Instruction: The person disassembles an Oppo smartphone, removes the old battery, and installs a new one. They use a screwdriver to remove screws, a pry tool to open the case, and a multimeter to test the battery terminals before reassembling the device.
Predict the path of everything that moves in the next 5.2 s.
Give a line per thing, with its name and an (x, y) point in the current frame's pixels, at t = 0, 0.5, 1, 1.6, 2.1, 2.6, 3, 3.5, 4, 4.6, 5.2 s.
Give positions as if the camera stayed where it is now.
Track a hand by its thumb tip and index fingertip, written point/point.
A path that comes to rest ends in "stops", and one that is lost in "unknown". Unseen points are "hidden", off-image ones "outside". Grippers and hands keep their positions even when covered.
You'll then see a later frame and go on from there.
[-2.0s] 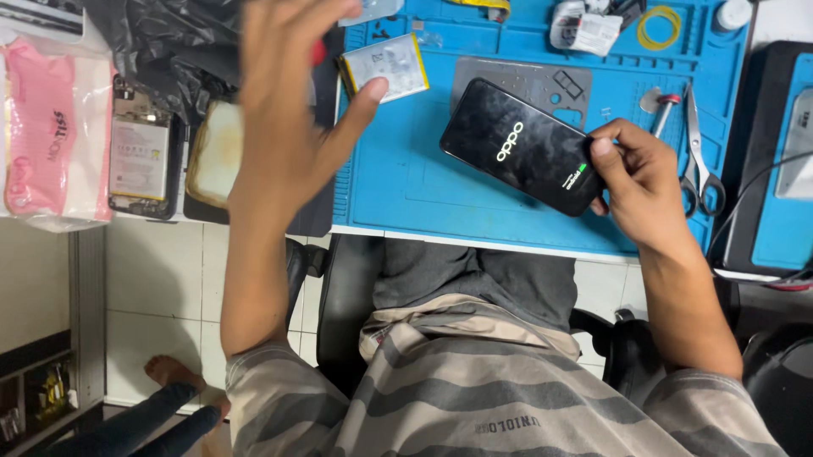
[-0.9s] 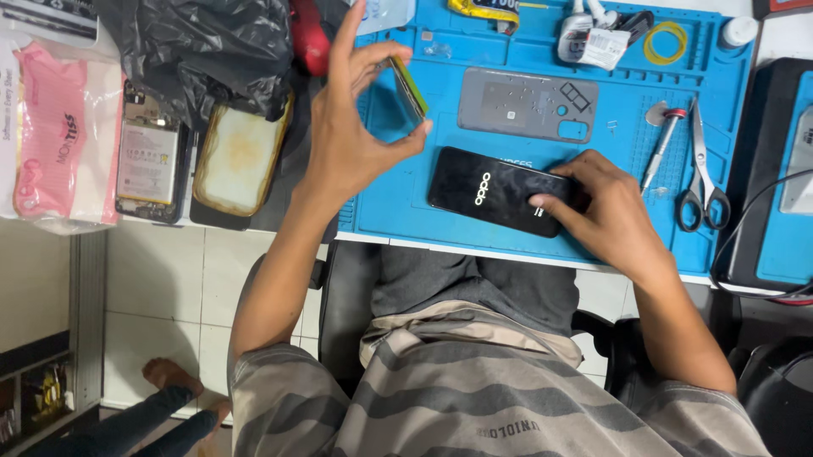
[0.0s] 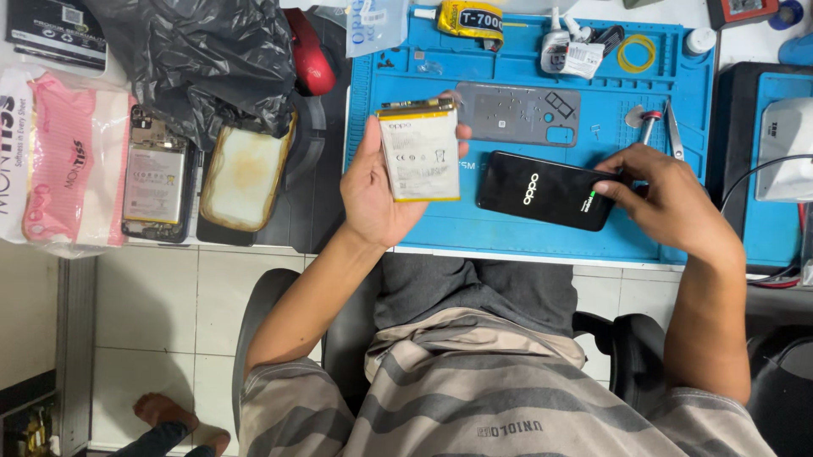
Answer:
black Oppo smartphone: (546, 190) (526, 161) (535, 152) stops
loose white Oppo battery with yellow edges: (420, 152) (394, 149) (422, 163) (429, 199) (438, 197) (441, 193) (442, 184) (442, 189) (443, 187) (445, 189) (444, 194)
left hand: (368, 115)/(437, 107) (342, 105)/(422, 99) (379, 127)/(435, 126) (429, 182)/(450, 167) (440, 182)/(452, 169) (442, 167)/(459, 149) (441, 165)/(446, 158) (441, 166)/(454, 156) (440, 172)/(455, 151) (445, 182)/(456, 142) (446, 181)/(459, 142)
right hand: (597, 190)/(600, 172) (577, 160)/(578, 140) (578, 150)/(594, 121) (481, 192)/(495, 180) (485, 189)/(495, 179) (490, 186)/(504, 175) (487, 181)/(500, 173) (482, 182)/(492, 172) (486, 184)/(491, 157) (485, 185)/(483, 165) (477, 189)/(479, 171)

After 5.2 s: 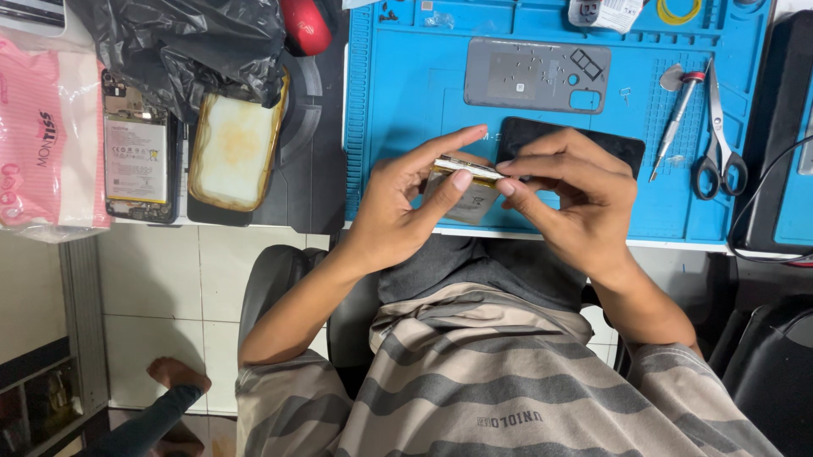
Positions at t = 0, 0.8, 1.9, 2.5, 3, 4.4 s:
loose white Oppo battery with yellow edges: (464, 189) (460, 207) (472, 189) (472, 183) (472, 178) (462, 151)
left hand: (469, 178)/(484, 129) (467, 185)/(466, 175) (483, 183)/(473, 167) (482, 174)/(475, 158) (482, 162)/(478, 149) (453, 145)/(447, 139)
right hand: (504, 185)/(507, 164) (501, 201)/(494, 182) (512, 176)/(515, 165) (520, 177)/(517, 153) (514, 181)/(517, 162) (493, 155)/(492, 139)

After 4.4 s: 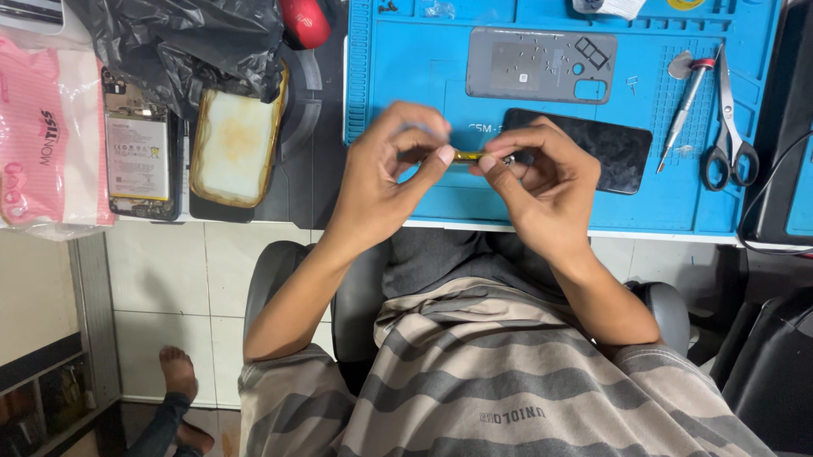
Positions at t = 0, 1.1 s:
black Oppo smartphone: (579, 150) (620, 165)
loose white Oppo battery with yellow edges: (457, 157) (515, 160)
left hand: (448, 153)/(442, 147) (511, 163)/(510, 155)
right hand: (489, 161)/(488, 146) (620, 208)/(650, 122)

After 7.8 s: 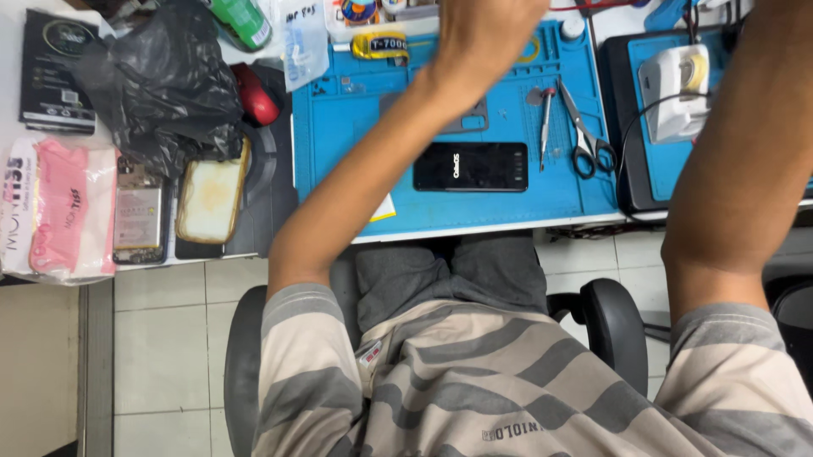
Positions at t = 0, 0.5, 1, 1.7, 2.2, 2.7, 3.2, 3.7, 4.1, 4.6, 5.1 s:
red multimeter probe: hidden hidden (659, 103) (326, 27) (307, 22) outside outside outside outside outside (313, 2)

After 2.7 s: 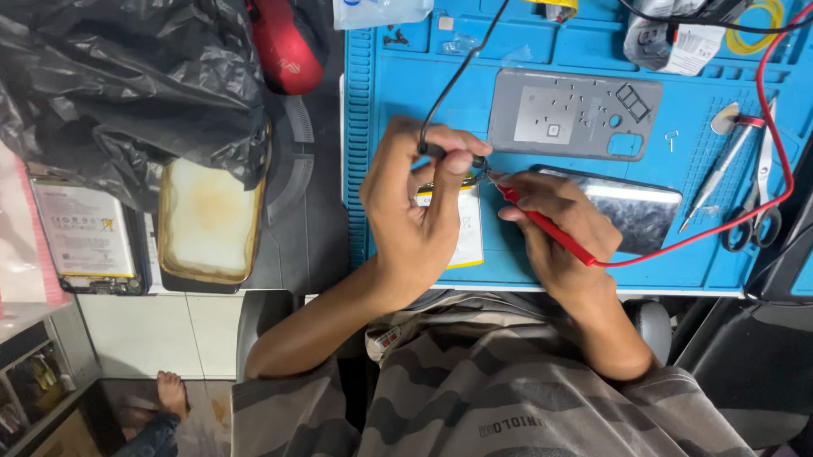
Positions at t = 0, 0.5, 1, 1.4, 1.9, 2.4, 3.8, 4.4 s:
red multimeter probe: (546, 225) (555, 180) (552, 172) (548, 170) (548, 189) (551, 209) (558, 246) outside
black multimeter probe: (451, 155) (470, 108) (472, 102) (471, 100) (477, 119) (488, 146) (508, 197) outside
left hand: (470, 146)/(464, 152) (484, 107)/(481, 92) (484, 101)/(483, 80) (485, 100)/(484, 79) (484, 110)/(485, 90) (491, 137)/(490, 113) (516, 192)/(509, 169) outside
right hand: (503, 204)/(527, 196) (512, 160)/(536, 154) (511, 151)/(531, 146) (511, 150)/(528, 142) (514, 168)/(528, 158) (524, 194)/(535, 186) (534, 244)/(547, 234) outside

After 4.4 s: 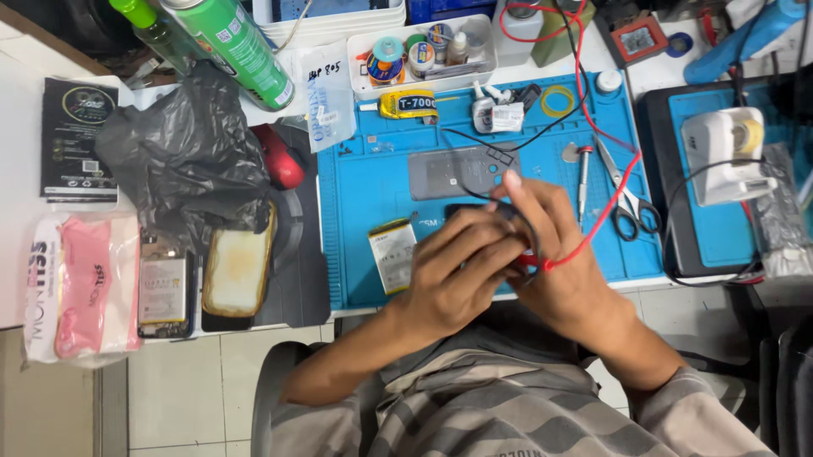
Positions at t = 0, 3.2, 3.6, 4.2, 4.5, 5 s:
loose white Oppo battery with yellow edges: (395, 255) (395, 255) (395, 255) (395, 255) (414, 270) (391, 264)

